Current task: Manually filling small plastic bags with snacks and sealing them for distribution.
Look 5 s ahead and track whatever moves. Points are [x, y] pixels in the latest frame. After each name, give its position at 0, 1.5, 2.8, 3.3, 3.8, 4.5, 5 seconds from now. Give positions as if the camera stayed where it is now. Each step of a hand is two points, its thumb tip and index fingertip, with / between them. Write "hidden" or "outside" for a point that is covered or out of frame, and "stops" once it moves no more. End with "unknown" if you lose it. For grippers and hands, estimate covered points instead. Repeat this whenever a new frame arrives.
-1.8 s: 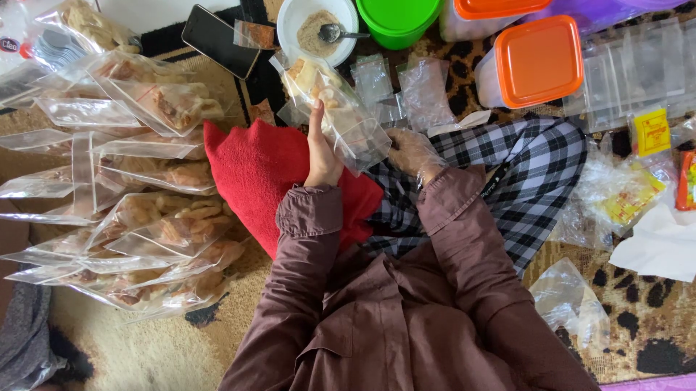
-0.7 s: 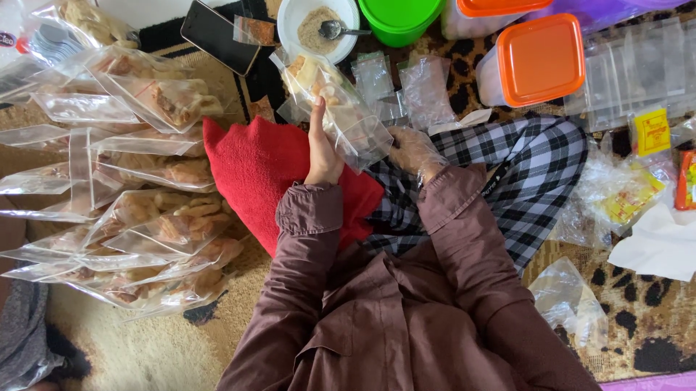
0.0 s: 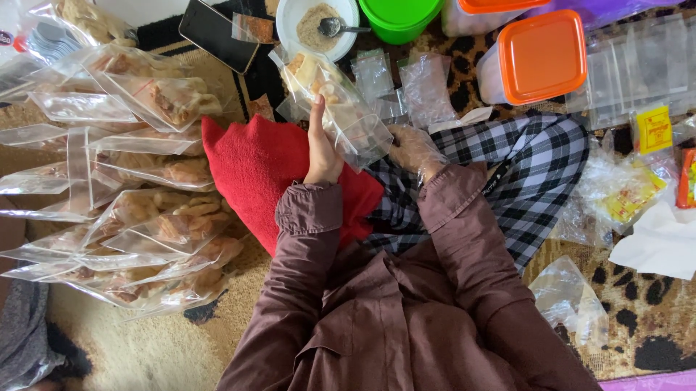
clear zip bag of pale snacks: [334, 104] [333, 103] [333, 109] [331, 114] [330, 122] [334, 117] [341, 104]
left hand: [316, 102]/[334, 102] [316, 90]/[319, 96] [315, 96]/[314, 96] [318, 101]/[312, 99] [322, 118]/[311, 113] [323, 114]/[314, 111] [327, 93]/[338, 97]

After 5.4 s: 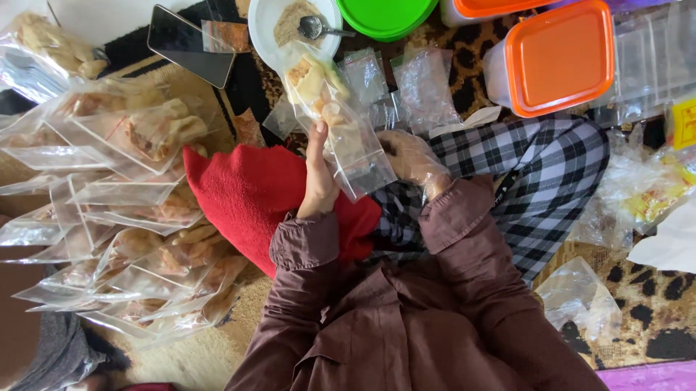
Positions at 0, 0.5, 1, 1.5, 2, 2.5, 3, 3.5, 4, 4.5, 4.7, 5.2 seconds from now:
clear zip bag of pale snacks: [334, 119] [335, 117] [323, 129] [324, 140] [320, 152] [257, 134] [135, 87] [128, 53] [116, 57] [121, 60] [124, 60] [183, 65]
small sachet of red-orange seasoning: [226, 37] [226, 37] [226, 37] [226, 37] [226, 37] [226, 37] hidden hidden hidden hidden [171, 9] [371, 133]
left hand: [320, 118]/[321, 106] [323, 117]/[323, 105] [309, 125]/[330, 113] [297, 145]/[330, 125] [334, 166]/[307, 142] [239, 146]/[262, 109] [84, 113]/[118, 85] [85, 68]/[103, 35] [78, 73]/[97, 42] [84, 71]/[101, 44] [85, 70]/[105, 39] [147, 71]/[190, 37]
right hand: [372, 157]/[368, 142] [373, 152]/[370, 138] [376, 148]/[376, 137] [393, 215]/[393, 218] [369, 232]/[336, 211] [364, 243]/[346, 226] [352, 161]/[350, 152] [226, 54]/[205, 30] [237, 34]/[224, 5] unknown

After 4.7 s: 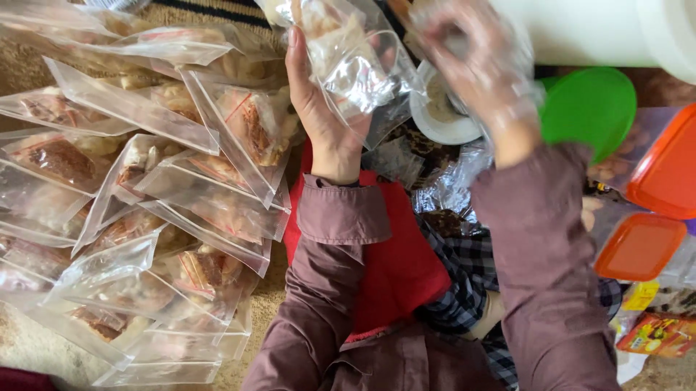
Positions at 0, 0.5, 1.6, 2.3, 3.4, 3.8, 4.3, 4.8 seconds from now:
clear zip bag of pale snacks: [346, 52] [462, 132] [568, 302] [518, 307] [627, 368] [574, 368] [538, 320] [529, 312]
small sachet of red-orange seasoning: [400, 13] [536, 256] hidden hidden hidden hidden hidden hidden
left hand: [296, 38]/[333, 11] [456, 136]/[472, 98] [608, 346]/[536, 262] [532, 322]/[535, 281] outside/[552, 313] [525, 381]/[565, 315] [521, 324]/[537, 308] [510, 311]/[536, 281]
right hand: [417, 41]/[428, 38] [535, 272]/[547, 274] outside outside [583, 390]/[610, 387] outside [587, 330]/[587, 314] [587, 354]/[590, 334]

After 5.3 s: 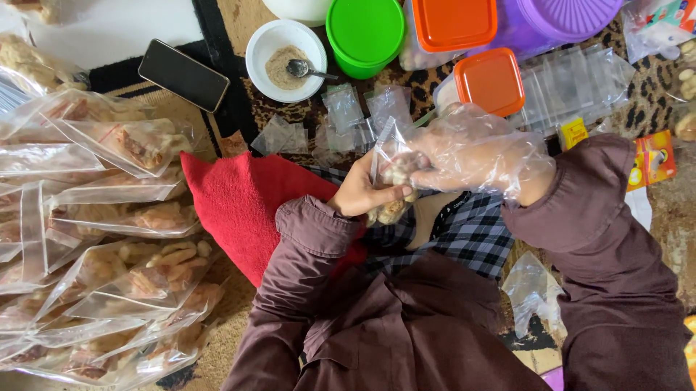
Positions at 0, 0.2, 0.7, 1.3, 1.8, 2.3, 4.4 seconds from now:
clear zip bag of pale snacks: [394, 177] [397, 180] [406, 178] [386, 155] [397, 149] [391, 117] [376, 145]
left hand: [409, 196]/[407, 155] [413, 191]/[410, 150] [412, 174]/[412, 158] [379, 147]/[386, 135] [396, 124]/[400, 124] [389, 102]/[387, 102] [347, 130]/[353, 138]
right hand: [416, 177]/[421, 163] [415, 173]/[413, 159] [418, 173]/[410, 164] [435, 134]/[433, 97] [429, 120]/[425, 115] [416, 108]/[413, 103] [398, 133]/[396, 134]

